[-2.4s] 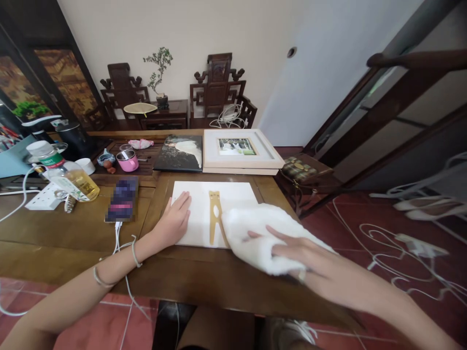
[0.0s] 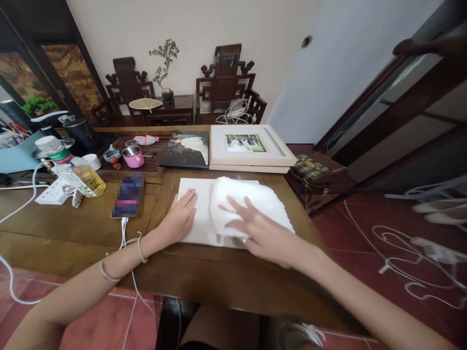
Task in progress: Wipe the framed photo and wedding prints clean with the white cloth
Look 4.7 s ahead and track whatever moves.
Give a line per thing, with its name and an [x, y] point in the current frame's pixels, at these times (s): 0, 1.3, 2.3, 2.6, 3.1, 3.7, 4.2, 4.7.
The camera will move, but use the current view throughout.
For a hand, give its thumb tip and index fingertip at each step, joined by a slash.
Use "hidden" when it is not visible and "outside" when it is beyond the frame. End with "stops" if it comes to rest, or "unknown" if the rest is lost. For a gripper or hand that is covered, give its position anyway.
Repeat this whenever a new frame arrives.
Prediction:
white cloth: [246, 206] [229, 202] [219, 198] [218, 242] [218, 188] [248, 183] [274, 226] [255, 182]
left hand: [194, 209]/[199, 196] [193, 207]/[199, 194] [185, 193]/[192, 187] [185, 192]/[191, 185] [196, 208]/[204, 195] stops
right hand: [253, 239]/[225, 232] [231, 226]/[213, 225] [216, 227]/[201, 223] [230, 279]/[205, 282] [212, 191]/[205, 197] [244, 183]/[237, 188] [288, 251]/[271, 250] [256, 187]/[252, 191]

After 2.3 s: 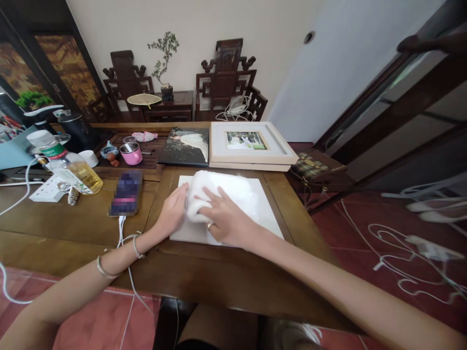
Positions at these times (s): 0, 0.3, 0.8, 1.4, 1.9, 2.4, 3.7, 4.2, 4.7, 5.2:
white cloth: [219, 196] [218, 242] [218, 187] [249, 181] [276, 226] [256, 181] [282, 245] [252, 192] [253, 243] [236, 197]
left hand: [185, 192]/[191, 185] [185, 190]/[190, 183] [195, 206]/[203, 194] stops
right hand: [216, 226]/[201, 222] [230, 280]/[204, 283] [212, 189]/[205, 196] [244, 182]/[237, 186] [290, 252]/[272, 250] [257, 185]/[253, 190] [300, 280]/[270, 278] [244, 202]/[228, 200] [274, 281]/[248, 283] [233, 224]/[213, 220]

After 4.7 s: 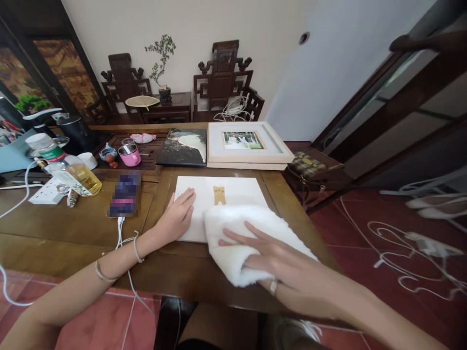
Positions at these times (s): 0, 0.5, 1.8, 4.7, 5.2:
white cloth: [250, 241] [232, 196] [228, 213] [258, 191] [270, 218]
right hand: [270, 278]/[244, 281] [230, 223]/[211, 220] [235, 243]/[216, 239] [258, 199]/[258, 206] [281, 233]/[266, 230]

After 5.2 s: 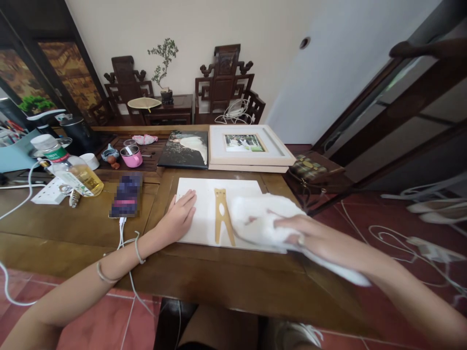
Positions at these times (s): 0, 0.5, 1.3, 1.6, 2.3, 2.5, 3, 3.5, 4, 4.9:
white cloth: [271, 221] [260, 196] [247, 188] [254, 244] [235, 206] [237, 234] [228, 197] [232, 207] [214, 230] [205, 181]
right hand: [282, 236]/[267, 232] [262, 204]/[252, 205] [239, 202]/[226, 203] [267, 286]/[240, 286] [231, 237]/[211, 231] [241, 275]/[217, 271] [221, 224]/[205, 219] [232, 226]/[216, 224] [220, 270]/[200, 270] [198, 182]/[190, 187]

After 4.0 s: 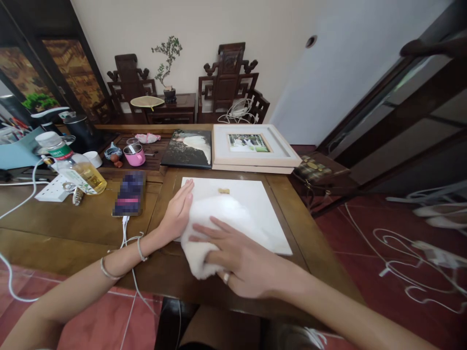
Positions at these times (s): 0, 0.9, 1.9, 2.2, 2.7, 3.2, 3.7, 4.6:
white cloth: [219, 230] [210, 180] [277, 216] [262, 183] [285, 241] [251, 190] [249, 213] [235, 205]
left hand: [191, 195]/[197, 184] [197, 209]/[205, 198] stops
right hand: [226, 271]/[205, 271] [203, 181]/[194, 186] [286, 233]/[274, 230] [261, 187]/[253, 191] [301, 272]/[283, 265] [242, 205]/[227, 205] [252, 233]/[236, 236] [233, 225]/[219, 224]

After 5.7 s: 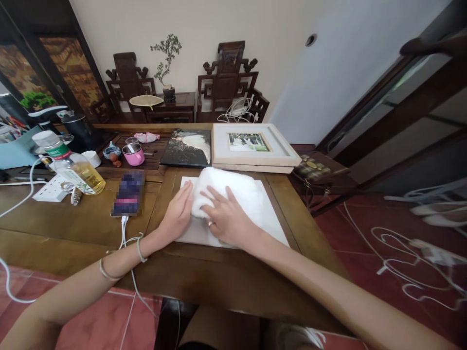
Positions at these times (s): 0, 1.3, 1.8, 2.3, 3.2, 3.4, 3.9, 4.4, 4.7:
white cloth: [223, 193] [247, 181] [286, 230] hidden hidden [258, 192] [254, 219] [245, 197] [251, 239]
left hand: [192, 197]/[197, 185] [196, 209]/[203, 199] stops
right hand: [209, 219]/[201, 213] [235, 176]/[230, 183] [300, 254]/[285, 249] unknown

